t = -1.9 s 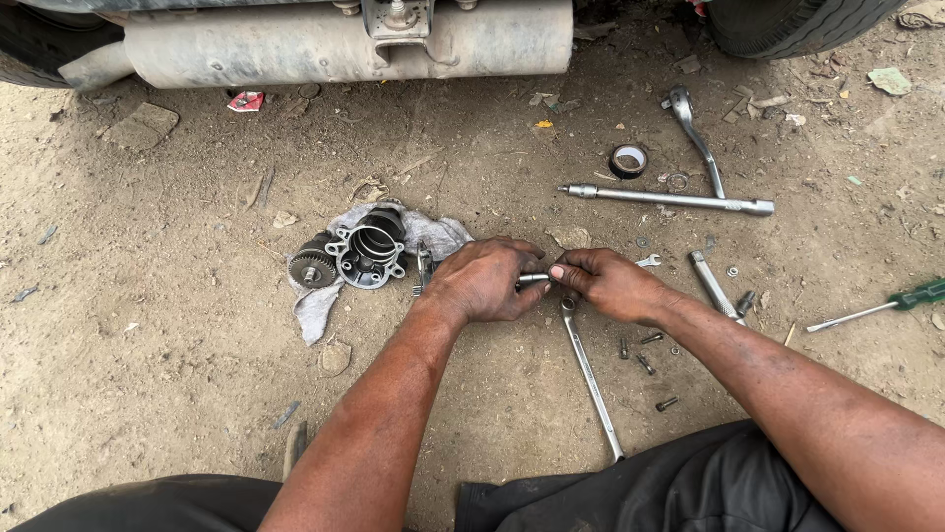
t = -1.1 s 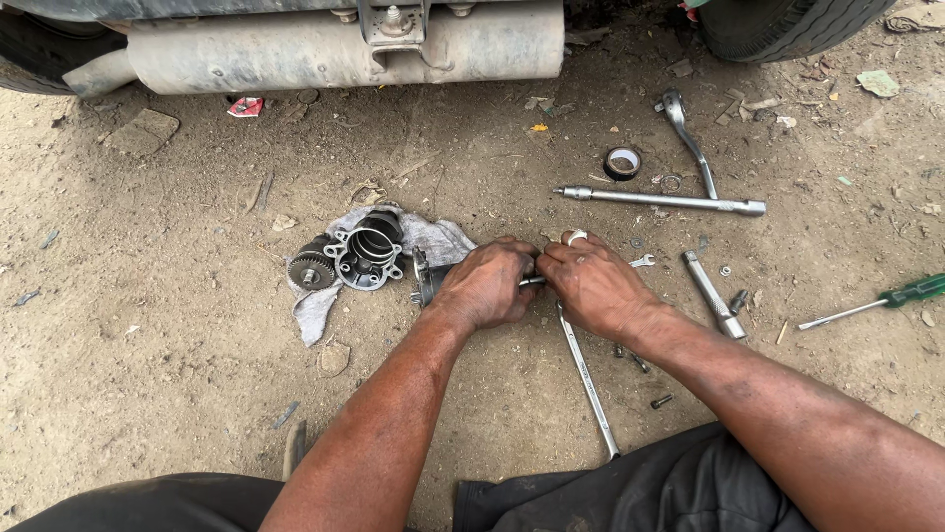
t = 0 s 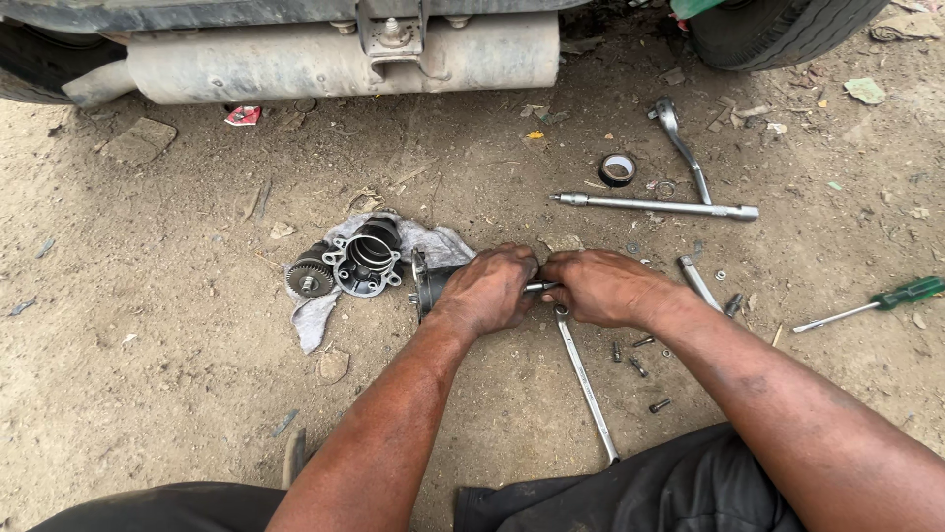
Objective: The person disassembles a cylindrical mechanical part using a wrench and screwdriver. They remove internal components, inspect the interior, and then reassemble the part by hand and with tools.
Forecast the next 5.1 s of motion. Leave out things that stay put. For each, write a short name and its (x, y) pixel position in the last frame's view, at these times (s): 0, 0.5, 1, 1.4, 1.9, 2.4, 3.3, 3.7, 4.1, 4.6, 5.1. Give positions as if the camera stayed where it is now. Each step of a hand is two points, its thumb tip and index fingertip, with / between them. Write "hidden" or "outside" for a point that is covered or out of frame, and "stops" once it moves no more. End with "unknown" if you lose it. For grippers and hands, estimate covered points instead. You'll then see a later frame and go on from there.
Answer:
black cylindrical motor body: (452, 287) (443, 283) (443, 285) (445, 280) (447, 281) (447, 276) (448, 275) (449, 277) (448, 277) (451, 276) (469, 278)
small tubular socket: (537, 287) (529, 284) (528, 283) (531, 278) (531, 282) (532, 277) (532, 275) (534, 279) (541, 280) (538, 280) (543, 341)
small open-ended wrench: (639, 262) (639, 262) (639, 262) (639, 262) (639, 262) (639, 262) (639, 262) (639, 262) (639, 262) (639, 262) (601, 275)
left hand: (522, 303)/(525, 278) (505, 302)/(516, 285) (505, 302)/(515, 274) (508, 299)/(513, 292) (510, 300)/(517, 281) (516, 295)/(512, 289) (510, 298)/(514, 289) (507, 303)/(512, 281) (519, 291)/(514, 294) (514, 297)/(517, 285) (498, 337)/(509, 258)
right hand: (553, 301)/(554, 290) (583, 294)/(556, 292) (563, 292)/(544, 283) (581, 291)/(557, 290) (554, 294)/(549, 287) (579, 281)/(549, 279) (579, 275)/(547, 283) (540, 291)/(542, 277) (564, 292)/(554, 284) (566, 292)/(555, 285) (626, 272)/(609, 261)

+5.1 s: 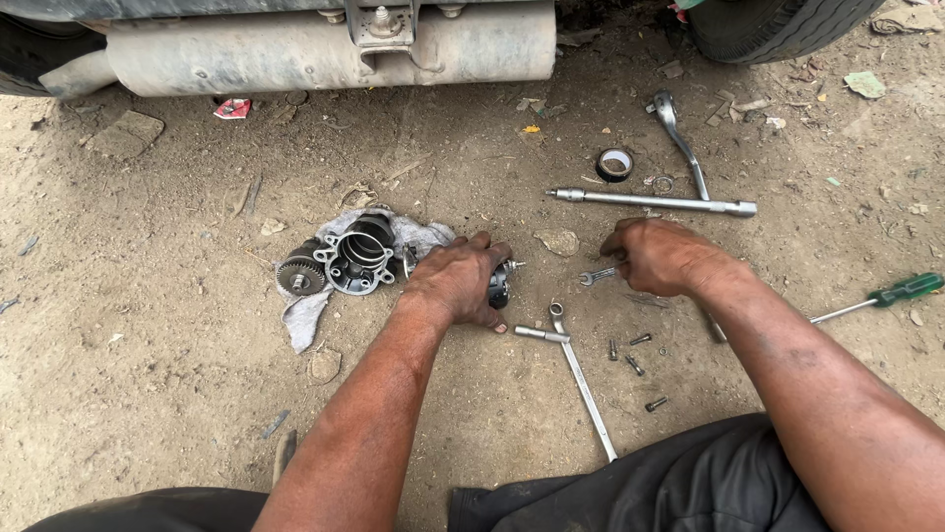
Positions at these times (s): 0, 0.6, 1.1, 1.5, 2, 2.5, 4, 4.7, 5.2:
small open-ended wrench: (600, 275) (569, 243) (523, 245) (509, 318) (527, 249) (525, 247) (517, 303) (503, 322) (537, 245)
left hand: (494, 338)/(506, 257) (499, 331)/(504, 261) (500, 328)/(500, 253) (493, 324)/(498, 266) (503, 328)/(497, 255) (501, 328)/(494, 267) (483, 300)/(485, 283) (493, 294)/(499, 281) (495, 325)/(505, 269)
right hand: (625, 271)/(607, 260) (565, 257)/(556, 218) (519, 247)/(521, 209) (521, 348)/(511, 349) (527, 224)/(508, 226) (518, 231)/(513, 240) (504, 309)/(496, 270) (501, 313)/(489, 300) (534, 228)/(522, 200)

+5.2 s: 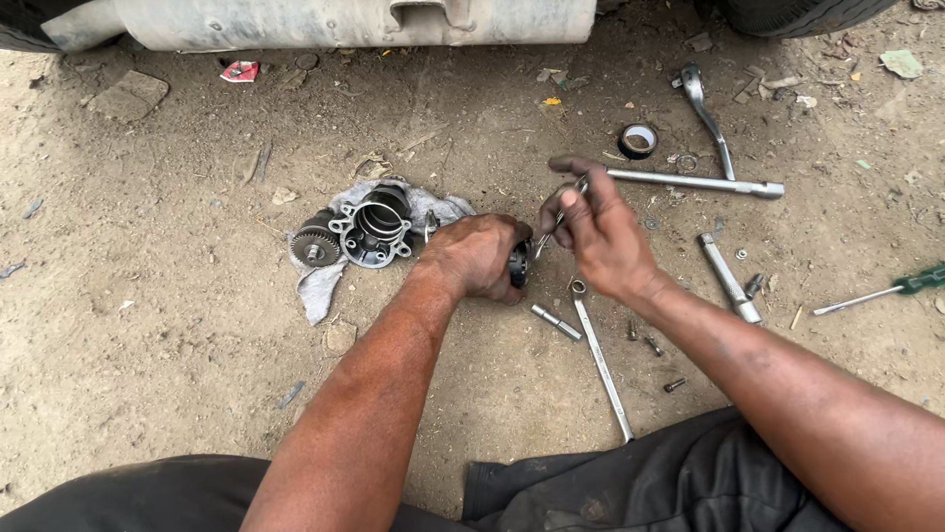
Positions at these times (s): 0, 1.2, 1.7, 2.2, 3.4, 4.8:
small open-ended wrench: (560, 219) (567, 222) (518, 288) (546, 230) (549, 223) (528, 295)
left hand: (508, 300)/(519, 245) (502, 297)/(516, 252) (502, 275)/(525, 246) (502, 302)/(506, 259) (508, 305)/(507, 256) (501, 282)/(511, 257)
right hand: (554, 202)/(542, 173) (559, 217)/(544, 244) (539, 297)/(517, 293) (547, 203)/(537, 224) (545, 208)/(536, 208) (515, 304)/(510, 307)

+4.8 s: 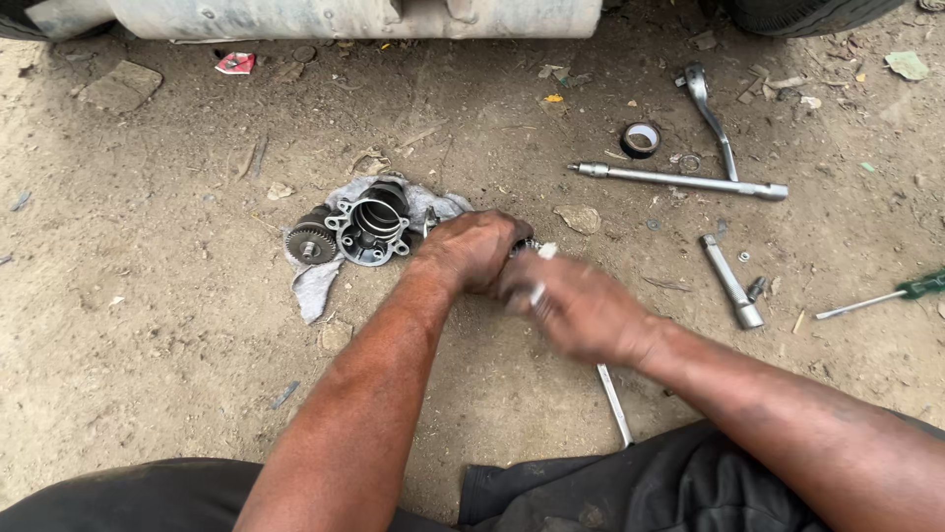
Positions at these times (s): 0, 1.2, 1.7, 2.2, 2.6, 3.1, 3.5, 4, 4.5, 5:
black cylindrical motor body: (477, 250) (483, 248) (482, 249) (485, 249) (483, 249) (484, 248) (492, 267) (516, 286) (498, 267) (490, 231)
small tubular socket: (560, 317) (560, 317) (560, 317) (560, 317) (560, 317) (560, 317) (560, 317) (556, 315) (553, 313) (572, 242)
small open-ended wrench: (536, 291) (564, 276) (557, 254) (575, 248) (593, 238) (708, 224) (624, 256) (596, 337) (612, 321) (630, 304)
long thin through bolt: hidden hidden hidden (544, 259) (547, 259) (658, 279) (660, 302) stops
silver motor end plate: (428, 225) (434, 220) (434, 221) (436, 220) (435, 220) (436, 218) (546, 222) (478, 311) (454, 311) hidden
black motor end cap: (520, 251) (525, 254) (522, 257) (526, 259) (523, 259) (524, 256) (453, 291) (493, 277) (531, 263) (517, 234)
left hand: (509, 277)/(519, 253) (514, 300)/(522, 252) (520, 295)/(518, 247) (516, 297)/(518, 252) (516, 300)/(519, 252) (519, 301)/(525, 239) (557, 272)/(543, 220) (599, 233)/(557, 185) (502, 309)/(528, 244) (488, 251)/(522, 209)
right hand: (523, 300)/(517, 303) (532, 281)/(550, 290) (532, 262)/(538, 255) (537, 269)/(541, 262) (555, 266)/(561, 269) (668, 263)/(672, 260) (561, 293)/(561, 236) (558, 267)/(542, 285) (570, 332)/(569, 312) (589, 241)/(581, 240)

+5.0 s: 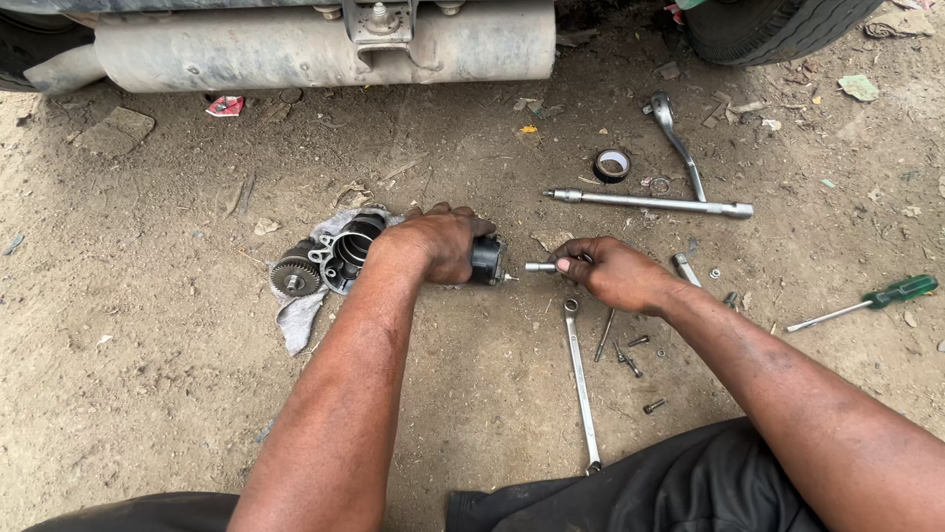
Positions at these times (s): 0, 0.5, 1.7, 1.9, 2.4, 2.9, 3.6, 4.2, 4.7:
small tubular socket: (545, 267) (524, 258) stops
small open-ended wrench: (566, 334) (576, 317) stops
left hand: (464, 280)/(496, 237) (488, 314)/(502, 254) (515, 274)/(511, 247) (518, 270)/(521, 254) (510, 285)/(515, 260) (518, 276)/(518, 252) (510, 280)/(513, 245) stops
right hand: (562, 266)/(557, 265) (531, 252)/(537, 272) (546, 248)/(558, 276) (531, 266)/(545, 268) (533, 267)/(551, 271) (537, 271)/(548, 262) (540, 258)/(542, 268) (537, 258)/(545, 254) (534, 252)/(533, 266)

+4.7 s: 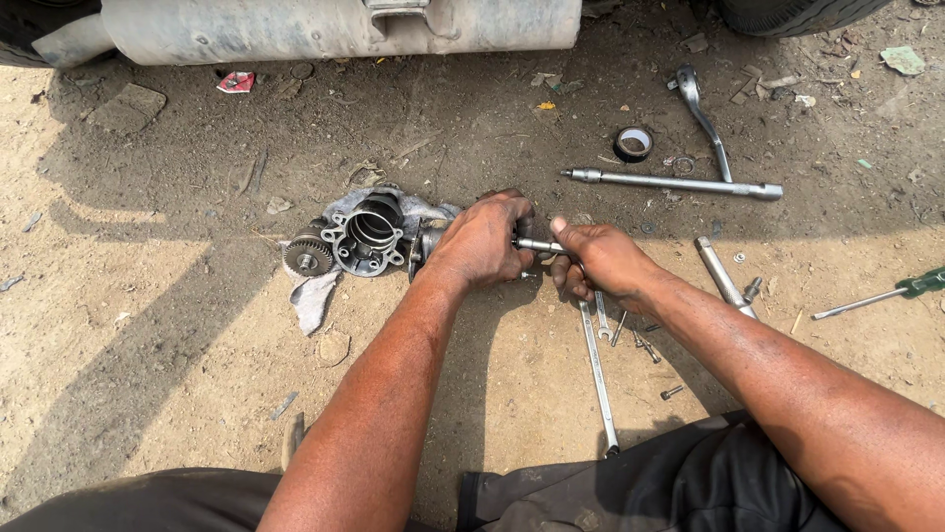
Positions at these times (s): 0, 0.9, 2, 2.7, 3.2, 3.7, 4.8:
black cylindrical motor body: (475, 251) (480, 263) (532, 201) (534, 186) (465, 179) (462, 194) (547, 241)
small tubular socket: (539, 245) (613, 333) stops
long thin through bolt: hidden (551, 253) hidden (629, 303) (629, 303) hidden hidden
silver motor end plate: (416, 253) hidden (583, 223) (589, 205) (636, 201) (581, 275) (574, 298)
black motor end cap: hidden (517, 266) (470, 191) (466, 174) hidden hidden (405, 140)
left hand: (522, 265)/(526, 226) (501, 230)/(513, 204) (523, 194)/(471, 152) (508, 157)/(479, 142) (409, 141)/(447, 148) (392, 138)/(464, 141) (364, 94)/(410, 107)
right hand: (549, 238)/(546, 252) (581, 262)/(596, 271) (568, 185)/(547, 184) (571, 171)/(553, 170) (696, 137)/(583, 162) (567, 303)/(560, 232) (540, 250)/(525, 243)

